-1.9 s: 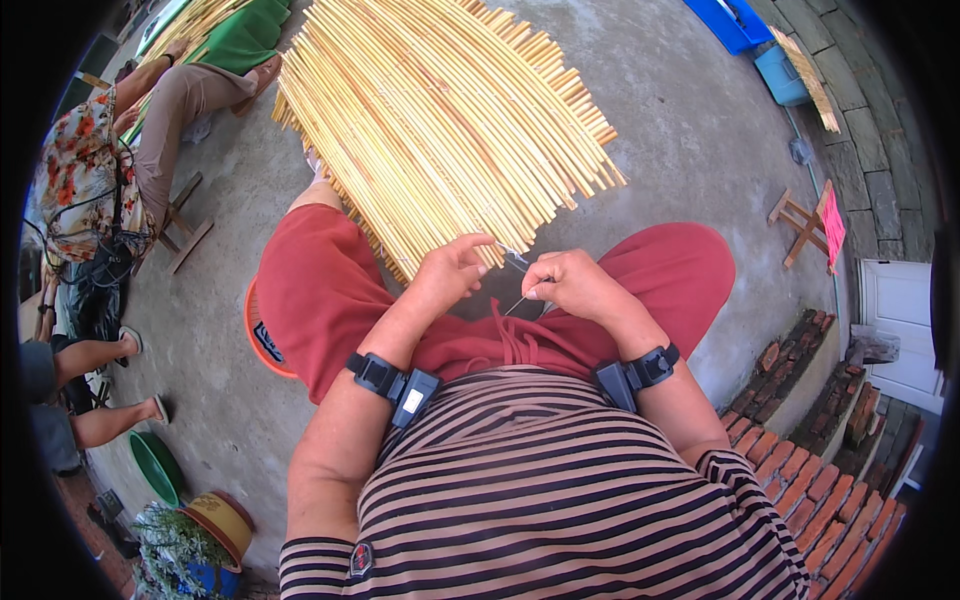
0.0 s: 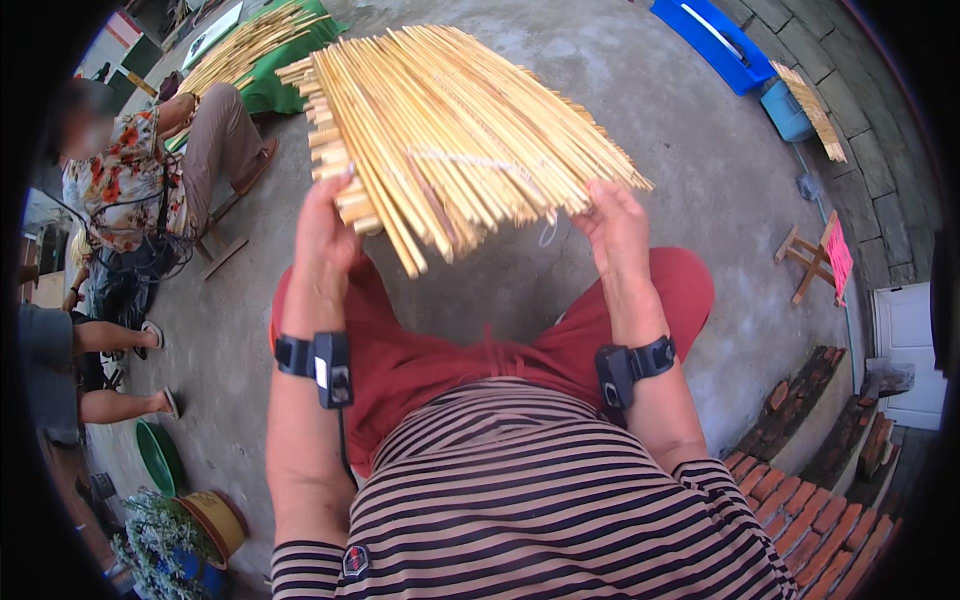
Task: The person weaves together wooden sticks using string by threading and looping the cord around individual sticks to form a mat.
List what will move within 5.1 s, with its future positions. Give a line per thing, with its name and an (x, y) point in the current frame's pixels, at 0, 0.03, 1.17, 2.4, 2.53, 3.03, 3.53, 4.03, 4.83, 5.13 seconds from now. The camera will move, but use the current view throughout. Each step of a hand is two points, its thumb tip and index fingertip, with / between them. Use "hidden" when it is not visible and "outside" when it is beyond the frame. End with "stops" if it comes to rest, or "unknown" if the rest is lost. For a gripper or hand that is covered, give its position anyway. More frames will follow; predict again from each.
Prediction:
woven wooden stick mat: (450, 138) (445, 112) (464, 174) (661, 127) (688, 137) (668, 155) (621, 135) (494, 152) (403, 90) (414, 84)
round maroon stool: (446, 204) (446, 204) (446, 204) (446, 204) (429, 138) (400, 112) (409, 83) (310, 100) hidden hidden
white string with needle: (546, 228) (549, 197) (556, 350) (685, 277) (698, 288) (687, 310) (662, 297) (585, 286) (466, 138) (614, 219)
left hand: (339, 142)/(351, 132) (331, 127)/(342, 118) (352, 256)/(354, 230) (438, 206)/(408, 169) (451, 192)/(427, 167) (415, 122)/(415, 118) (353, 63)/(373, 70) (293, 141)/(345, 131) (294, 167)/(297, 147) (295, 185)/(265, 141)
right hand: (602, 166)/(593, 164) (603, 158)/(593, 155) (609, 320)/(604, 324) (745, 263)/(741, 269) (755, 281)/(750, 287) (756, 284)/(753, 290) (729, 255)/(726, 259) (676, 192)/(675, 196) (622, 98)/(623, 104) (877, 432)/(872, 425)

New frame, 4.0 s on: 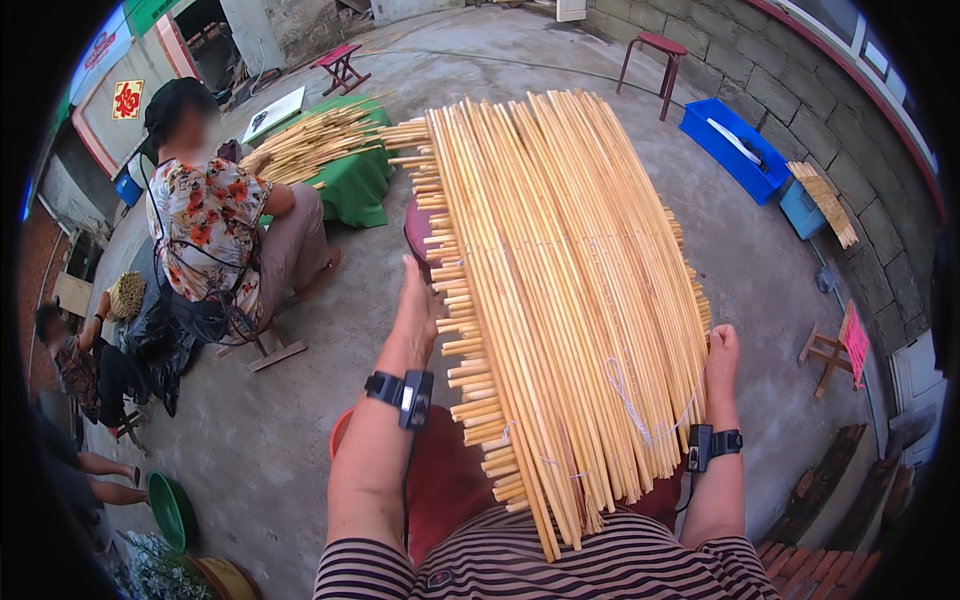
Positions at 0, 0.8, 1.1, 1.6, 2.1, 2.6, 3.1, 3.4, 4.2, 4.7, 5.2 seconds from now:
woven wooden stick mat: (558, 292) (504, 241) (514, 237) stops
white string with needle: (638, 412) (595, 315) (694, 377) (628, 472) (578, 384) (597, 376) (600, 376) (611, 372) (544, 250) (545, 257) (566, 252)
left hand: (403, 270)/(446, 268) (401, 293)/(401, 274) (428, 321)/(407, 277) (573, 487)/(596, 458) (552, 428)/(546, 404) (540, 344)/(543, 327) (545, 346)/(539, 331) (541, 346)/(528, 327) (533, 346)/(522, 329) (525, 349)/(530, 327) (531, 345)/(517, 324)
right hand: (714, 326)/(712, 330) (698, 290)/(698, 294) (854, 464)/(850, 462) (698, 428)/(693, 427) (598, 406)/(594, 409) (624, 405)/(622, 406) (636, 405)/(630, 408) (652, 404)/(647, 403) (568, 224)/(570, 224) (569, 242)/(570, 239) (613, 222)/(614, 216)

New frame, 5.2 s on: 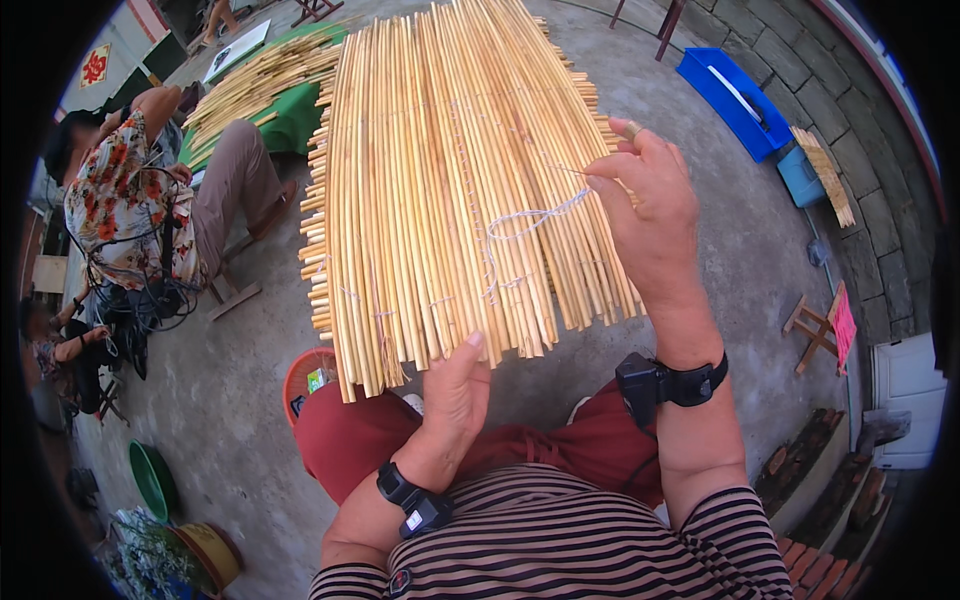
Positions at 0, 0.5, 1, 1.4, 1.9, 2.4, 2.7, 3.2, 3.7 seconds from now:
woven wooden stick mat: (458, 187) (465, 200) (485, 183) (478, 174) (498, 173) (367, 59) (407, 52) (458, 192) (476, 202)
white string with needle: (528, 219) (519, 238) (565, 213) (560, 227) (574, 198) (757, 145) (717, 111) (752, 236) (666, 283)
left hand: (477, 334)/(462, 299) (523, 455)/(533, 429) (472, 342)/(482, 303) (483, 372)/(498, 333) (417, 320)/(427, 271) outside outside (470, 356)/(469, 356) (493, 459)/(514, 446)
right hand: (600, 182)/(603, 175) (566, 228)/(569, 229) (642, 204)/(641, 210) (633, 218)/(635, 221) (670, 186)/(665, 186) (781, 158)/(759, 137) (726, 140)/(710, 134) (871, 214)/(859, 198) (725, 220)/(720, 225)

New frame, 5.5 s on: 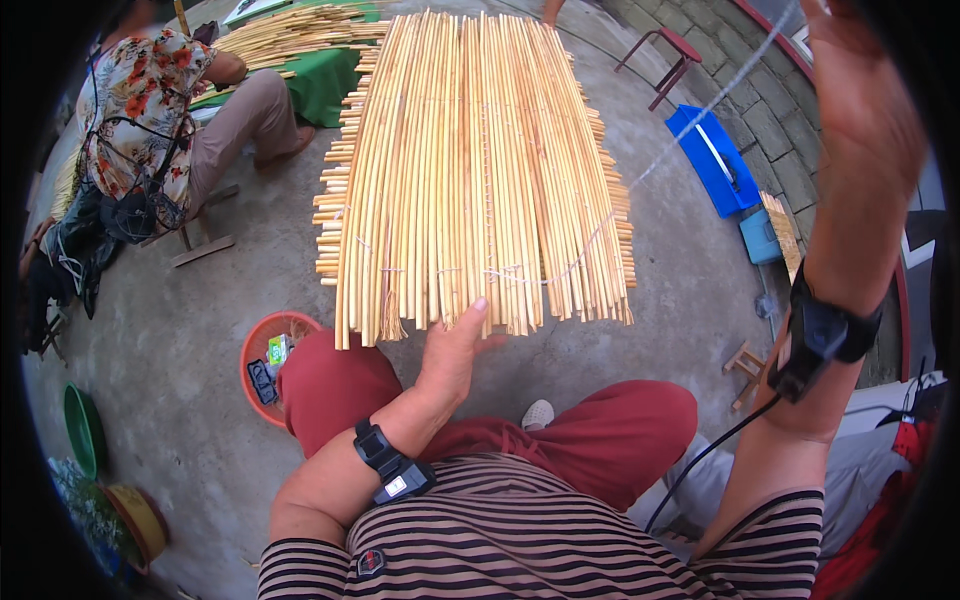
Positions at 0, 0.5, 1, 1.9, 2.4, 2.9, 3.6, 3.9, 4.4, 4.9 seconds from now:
woven wooden stick mat: (473, 172) (454, 180) (452, 193) stops
white string with needle: hidden (505, 196) (521, 189) (520, 189) (517, 188) (516, 183) stops

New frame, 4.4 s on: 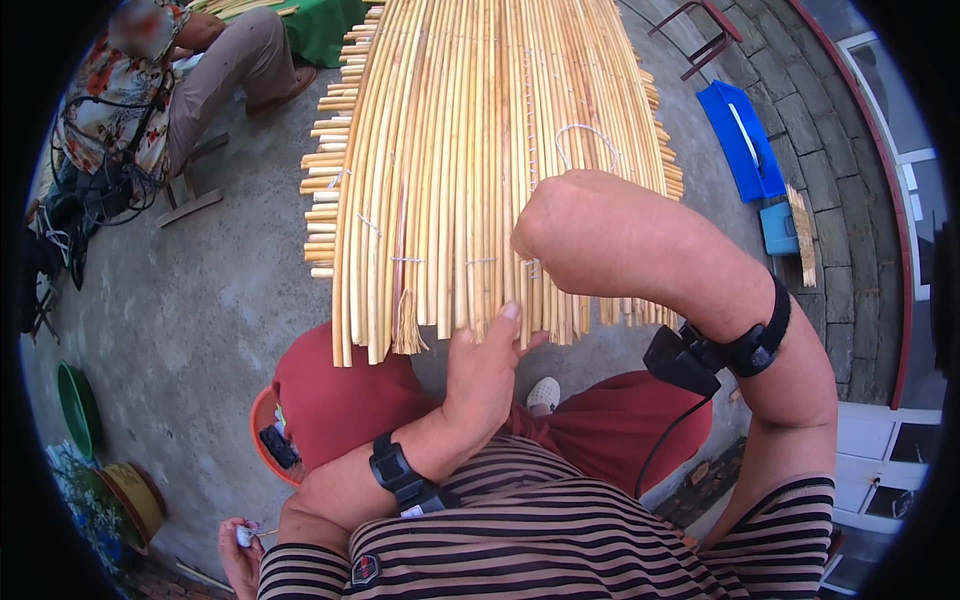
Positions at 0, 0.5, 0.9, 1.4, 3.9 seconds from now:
woven wooden stick mat: (489, 162) (496, 163) (496, 166) (494, 162) (585, 99)
left hand: (509, 304)/(519, 288) (507, 304)/(511, 285) (507, 302)/(512, 286) (508, 298)/(513, 277) (425, 182)/(440, 161)
right hand: (570, 252)/(561, 252) (565, 256)/(559, 249) (547, 261)/(545, 256) (520, 307)/(508, 258) (580, 202)/(581, 187)

